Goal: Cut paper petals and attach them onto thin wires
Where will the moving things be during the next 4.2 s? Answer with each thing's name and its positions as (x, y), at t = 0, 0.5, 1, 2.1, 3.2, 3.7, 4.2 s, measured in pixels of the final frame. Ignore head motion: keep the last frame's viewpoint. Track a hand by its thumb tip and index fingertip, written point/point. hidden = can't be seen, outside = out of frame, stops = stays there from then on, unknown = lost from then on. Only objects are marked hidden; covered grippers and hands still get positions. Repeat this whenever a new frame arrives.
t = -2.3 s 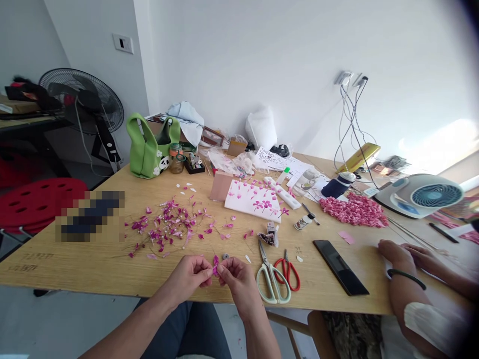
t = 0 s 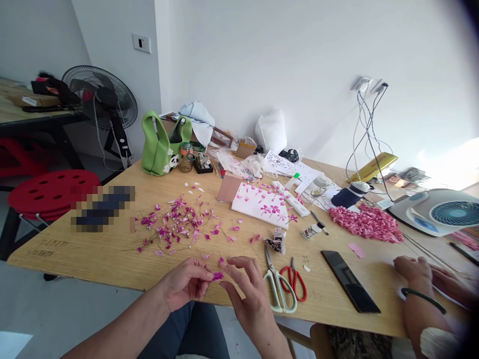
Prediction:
left hand: (214, 277)/(211, 279) (216, 276)/(216, 288) (221, 285)/(220, 287) (217, 273)/(213, 281) (221, 271)/(216, 279) (217, 270)/(211, 281) (222, 272)/(221, 274)
right hand: (228, 281)/(221, 264) (226, 278)/(222, 287) (224, 286)/(221, 291) (216, 269)/(218, 278) (217, 267)/(220, 277) (217, 268)/(218, 276) (220, 268)/(220, 279)

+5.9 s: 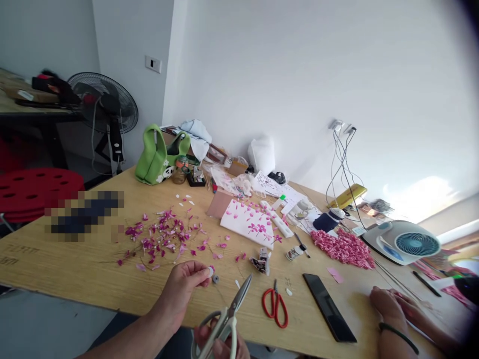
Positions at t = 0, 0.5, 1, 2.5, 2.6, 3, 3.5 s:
pink and white paper petal on thin wire: (211, 271) (210, 270) (212, 274) (214, 278) (214, 278) (213, 279) (215, 284)
left hand: (213, 270)/(210, 277) (213, 268)/(210, 276) (214, 272)/(214, 279) (216, 276)/(214, 282) (215, 277)/(215, 283) (215, 277)/(215, 283) (216, 281)/(215, 287)

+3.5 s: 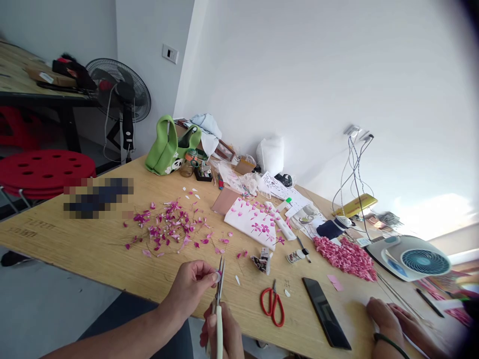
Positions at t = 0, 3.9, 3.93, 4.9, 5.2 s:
white-handled scissors: (218, 307) (229, 322) (229, 323) (237, 306) (240, 300)
pink and white paper petal on thin wire: (219, 276) (220, 293) (220, 293) (220, 287) (223, 297)
left hand: (220, 274)/(219, 280) (226, 293)/(223, 296) (225, 292)/(223, 296) (220, 283)/(220, 290) (219, 293)/(222, 302)

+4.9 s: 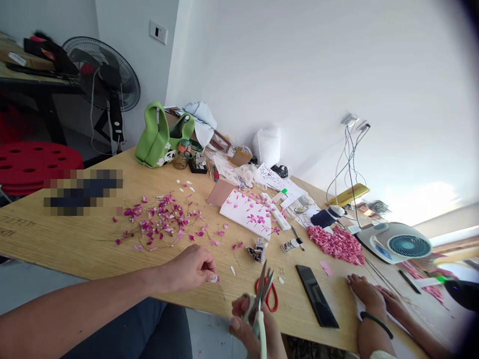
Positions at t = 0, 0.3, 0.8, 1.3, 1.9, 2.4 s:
white-handled scissors: (231, 296) (234, 291) (231, 288) (236, 283) (243, 276) (241, 277)
pink and white paper petal on thin wire: (214, 279) (217, 289) (216, 292) (215, 282) (220, 267) (219, 268)
left hand: (214, 275)/(214, 282) (214, 285)/(217, 293) (210, 289)/(216, 295) (222, 249)/(219, 281) (219, 278)/(221, 271) (224, 268)/(222, 273)

